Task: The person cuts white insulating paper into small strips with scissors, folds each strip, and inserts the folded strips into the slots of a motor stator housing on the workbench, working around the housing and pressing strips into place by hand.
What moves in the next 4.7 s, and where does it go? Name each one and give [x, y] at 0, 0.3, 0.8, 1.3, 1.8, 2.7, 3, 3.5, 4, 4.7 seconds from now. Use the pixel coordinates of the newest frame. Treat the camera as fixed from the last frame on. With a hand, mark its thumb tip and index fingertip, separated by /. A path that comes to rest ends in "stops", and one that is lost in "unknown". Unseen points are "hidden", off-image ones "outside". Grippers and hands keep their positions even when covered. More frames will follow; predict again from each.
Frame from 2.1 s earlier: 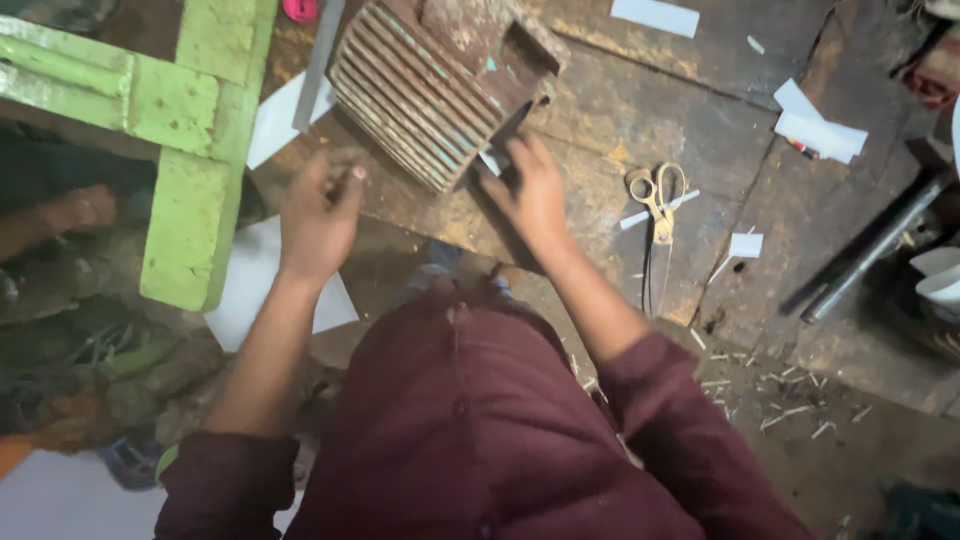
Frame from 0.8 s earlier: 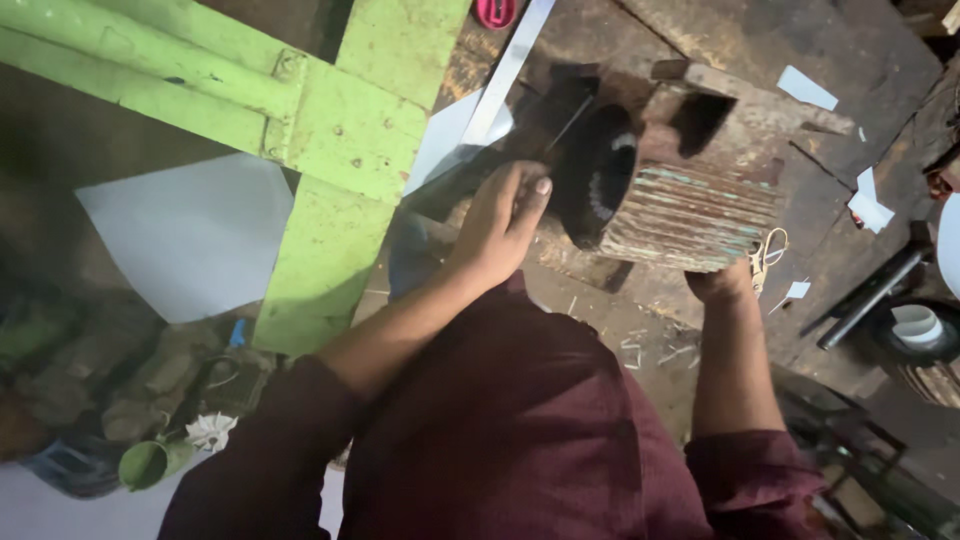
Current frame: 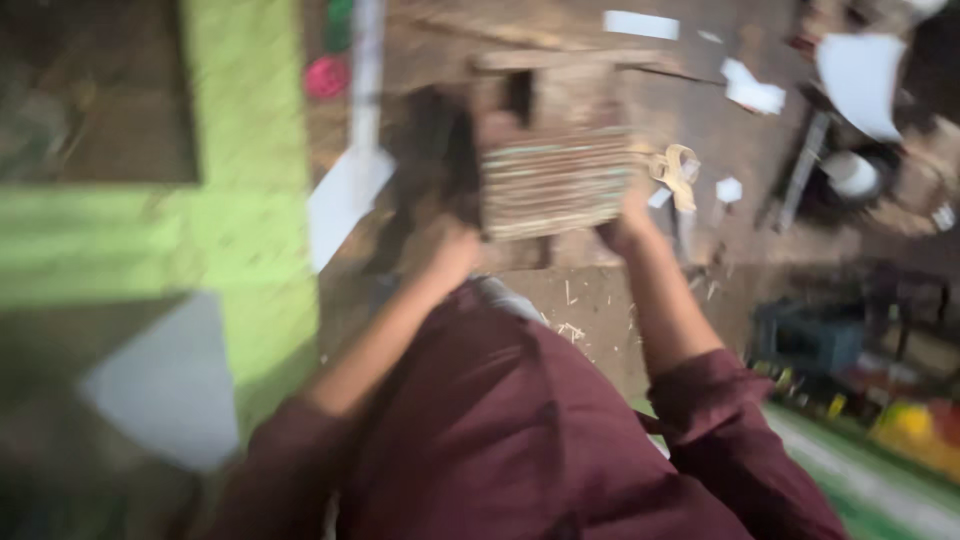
rusty ribbed motor stator housing: [552, 150] [523, 145] [538, 144] stops
white insulating paper strip: hidden hidden hidden hidden [778, 154] [698, 275] [694, 293] [700, 295] [678, 286] [654, 292]
left hand: [471, 244]/[464, 243] [390, 128]/[378, 124] [403, 252]/[377, 237] [530, 286]/[504, 268] [702, 276]/[688, 232] [684, 270]/[684, 262] [709, 277]/[704, 256] [699, 299]/[697, 283] [673, 295]/[686, 267] [672, 264]/[673, 250]
right hand: [597, 165]/[582, 168] [553, 215]/[540, 201] [742, 82]/[747, 67] [770, 81]/[776, 74] [795, 149]/[805, 146] [707, 283]/[720, 276] [714, 270]/[720, 264] [698, 299]/[703, 297] [701, 282]/[708, 264] [687, 272]/[692, 268]

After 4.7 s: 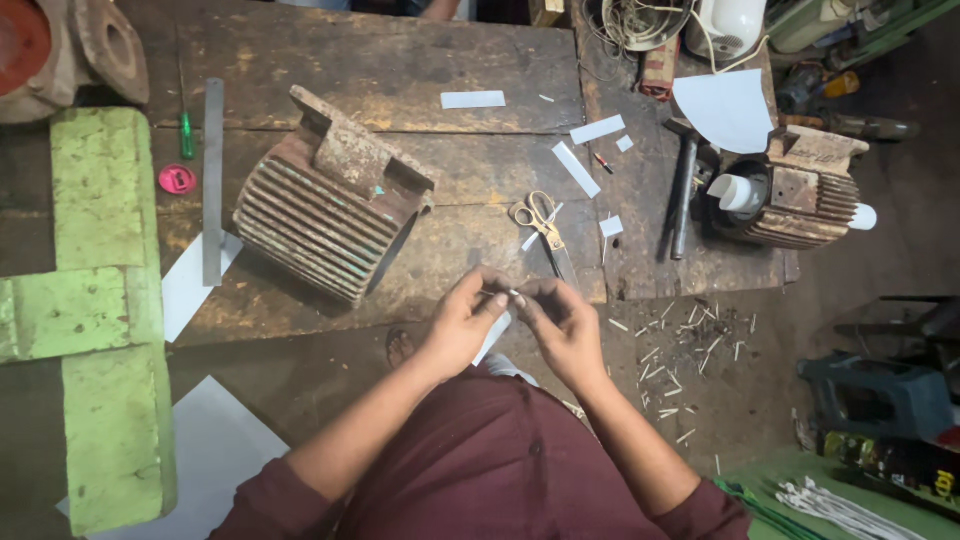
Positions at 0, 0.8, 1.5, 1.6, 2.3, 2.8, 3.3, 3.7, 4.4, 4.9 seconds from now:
gold-handled scissors: [547, 233] [546, 230] [545, 262] [543, 272] [555, 280] [562, 280] [543, 277] [541, 262] [538, 251] [538, 251]
white insulating paper strip: [495, 330] [474, 228] [476, 251] [478, 253] [521, 293] [470, 220] [475, 256] [474, 257] [496, 265] [448, 259]
left hand: [509, 299]/[511, 286] [508, 251]/[511, 239] [496, 300]/[503, 266] [495, 298]/[501, 269] [524, 341]/[526, 329] [508, 249]/[510, 241] [490, 303]/[499, 271] [499, 305]/[502, 279] [486, 259]/[487, 246] [264, 186]/[233, 179]
right hand: [521, 304]/[527, 300] [535, 245]/[559, 214] [524, 259]/[521, 240] [524, 271]/[521, 253] [525, 272]/[525, 272] [537, 260]/[558, 240] [514, 267]/[522, 260] [526, 260]/[520, 243] [497, 279]/[500, 249] [447, 268]/[446, 251]

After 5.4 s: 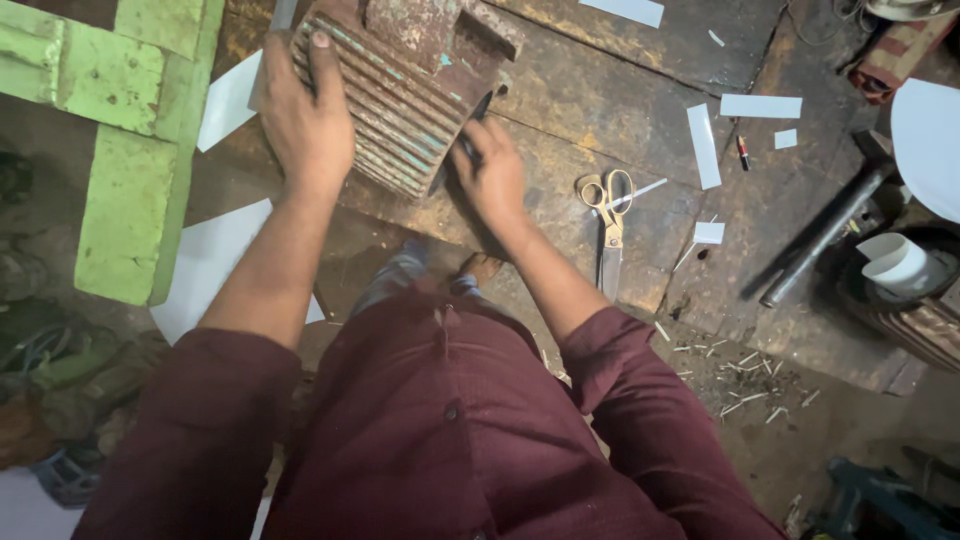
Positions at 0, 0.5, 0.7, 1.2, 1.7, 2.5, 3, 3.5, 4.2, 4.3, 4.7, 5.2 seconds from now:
rusty ribbed motor stator housing: [402, 78] [404, 84] [403, 78] [415, 85] [477, 98] [462, 104] [389, 76] stops
white insulating paper strip: [480, 111] [471, 135] [467, 145] hidden hidden hidden hidden hidden hidden hidden hidden hidden
white insulating paper strip: [703, 145] [703, 145] [703, 145] [703, 145] [703, 145] [703, 145] [703, 145] [703, 145] [568, 293] [568, 290] [557, 290] [548, 263]
left hand: [323, 37]/[302, 40] [320, 40]/[302, 41] [325, 42]/[301, 39] [327, 98]/[318, 85] [368, 135]/[358, 112] [386, 152]/[395, 138] [289, 101]/[315, 96] [319, 236]/[327, 223] [556, 323]/[564, 306] [557, 322]/[565, 306] [548, 310]/[554, 298] [515, 285]/[507, 266]
right hand: [451, 143]/[459, 121] [454, 152]/[469, 119] [464, 164]/[476, 140] [480, 165]/[476, 136] [564, 155]/[562, 147] [549, 180]/[544, 172] [603, 178]/[618, 168] [711, 167]/[739, 164] [581, 333]/[590, 324] [581, 343]/[589, 330] [571, 330]/[584, 325] [538, 296]/[544, 286]

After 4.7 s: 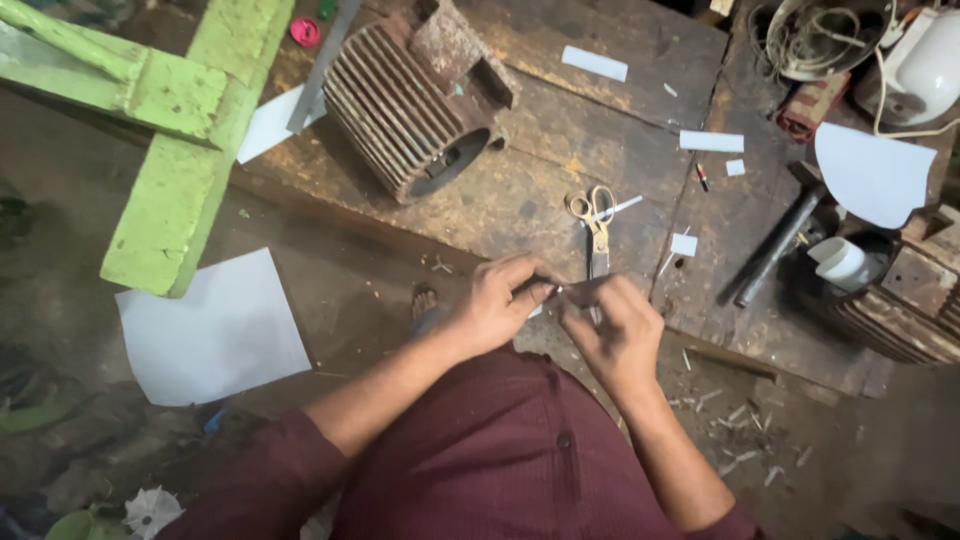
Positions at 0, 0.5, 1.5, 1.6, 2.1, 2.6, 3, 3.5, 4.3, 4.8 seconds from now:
gold-handled scissors: [597, 233] [597, 233] [597, 233] [597, 233] [597, 233] [597, 233] [597, 233] [590, 264] [611, 250] [600, 285]
white insulating paper strip: [552, 294] [544, 267] [541, 289] [535, 292] [544, 280] [551, 281] [574, 274] [536, 231] [534, 226] [559, 273]
left hand: [548, 287]/[553, 277] [520, 258]/[513, 246] [516, 270]/[527, 259] [514, 267]/[525, 258] [521, 267]/[529, 259] [530, 258]/[528, 246] [553, 241]/[558, 232] [538, 269]/[552, 247] [548, 258]/[561, 249] [557, 242]/[555, 231]
right hand: [569, 306]/[581, 298] [540, 272]/[545, 263] [533, 284]/[537, 273] [525, 285]/[530, 271] [530, 267]/[544, 273] [546, 271]/[552, 265] [570, 261]/[584, 262] [577, 254]/[589, 240] [589, 235]/[600, 225] [574, 251]/[582, 249]

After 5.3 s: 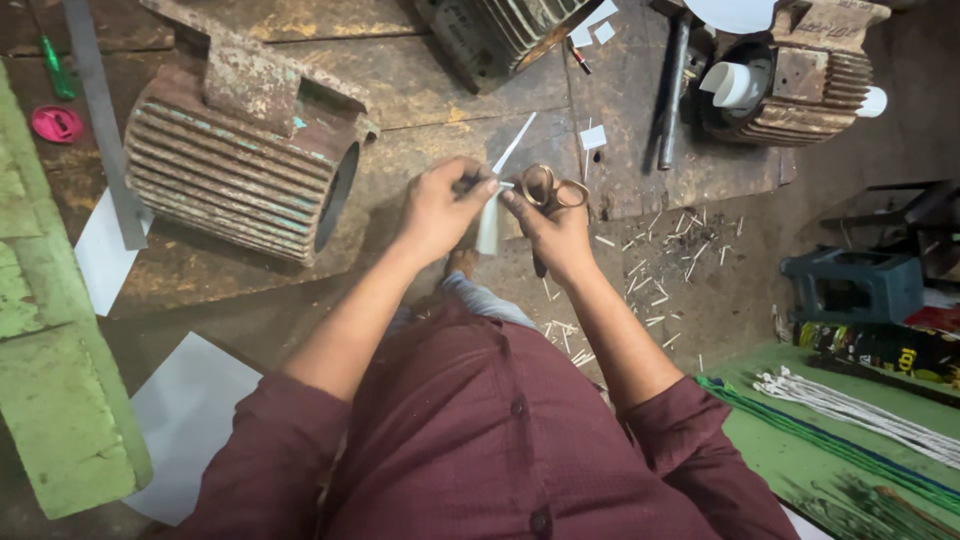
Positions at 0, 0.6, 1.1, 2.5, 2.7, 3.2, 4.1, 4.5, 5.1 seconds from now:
rusty ribbed motor stator housing: [247, 139] [247, 139] [247, 139] [247, 139] [247, 139] [247, 139] [260, 170] [258, 162] [298, 145]
gold-handled scissors: [543, 214] [523, 206] [524, 202] [517, 158] stops
white insulating paper strip: [490, 219] [442, 181] [443, 180] hidden hidden hidden hidden hidden hidden
left hand: [488, 185]/[482, 178] [468, 227]/[472, 196] [469, 225]/[475, 197] [214, 296]/[203, 279] [190, 303]/[181, 287] [199, 294]/[187, 280] [161, 232]/[119, 217] [178, 192]/[131, 173] [250, 191]/[231, 172]
right hand: [505, 198]/[516, 189] [495, 188]/[497, 172] [504, 192]/[498, 174] [334, 190]/[334, 171] [338, 194]/[337, 178] [334, 197]/[332, 174] [347, 205]/[339, 178] [364, 197]/[346, 174] [427, 180]/[419, 168]

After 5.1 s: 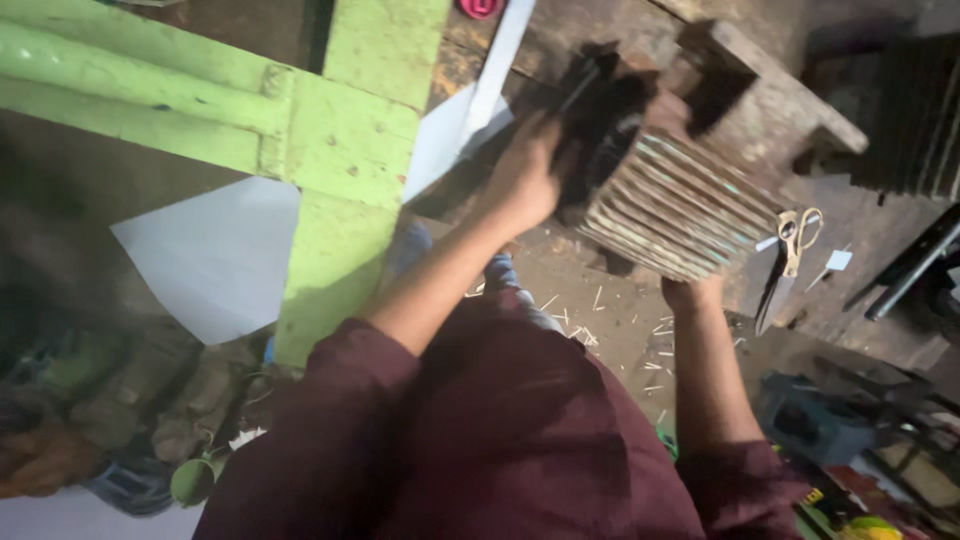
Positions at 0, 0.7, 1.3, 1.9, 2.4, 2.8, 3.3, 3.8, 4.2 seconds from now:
white insulating paper strip: hidden hidden hidden [898, 160] [950, 246] [852, 346] [832, 350] [751, 362] [761, 353]
left hand: [567, 149]/[558, 119] [598, 146]/[592, 126] [656, 188]/[624, 142] [662, 245]/[712, 178] [703, 262]/[728, 202] [817, 327]/[823, 310] [791, 322]/[804, 309] [771, 313]/[762, 280] [744, 341]/[735, 317]
right hand: [696, 220]/[687, 199] [688, 226]/[683, 205] [766, 229]/[766, 217] [950, 119]/[947, 118] outside [824, 315]/[834, 306] [812, 336]/[829, 327] [779, 305]/[787, 303] [743, 335]/[749, 328]

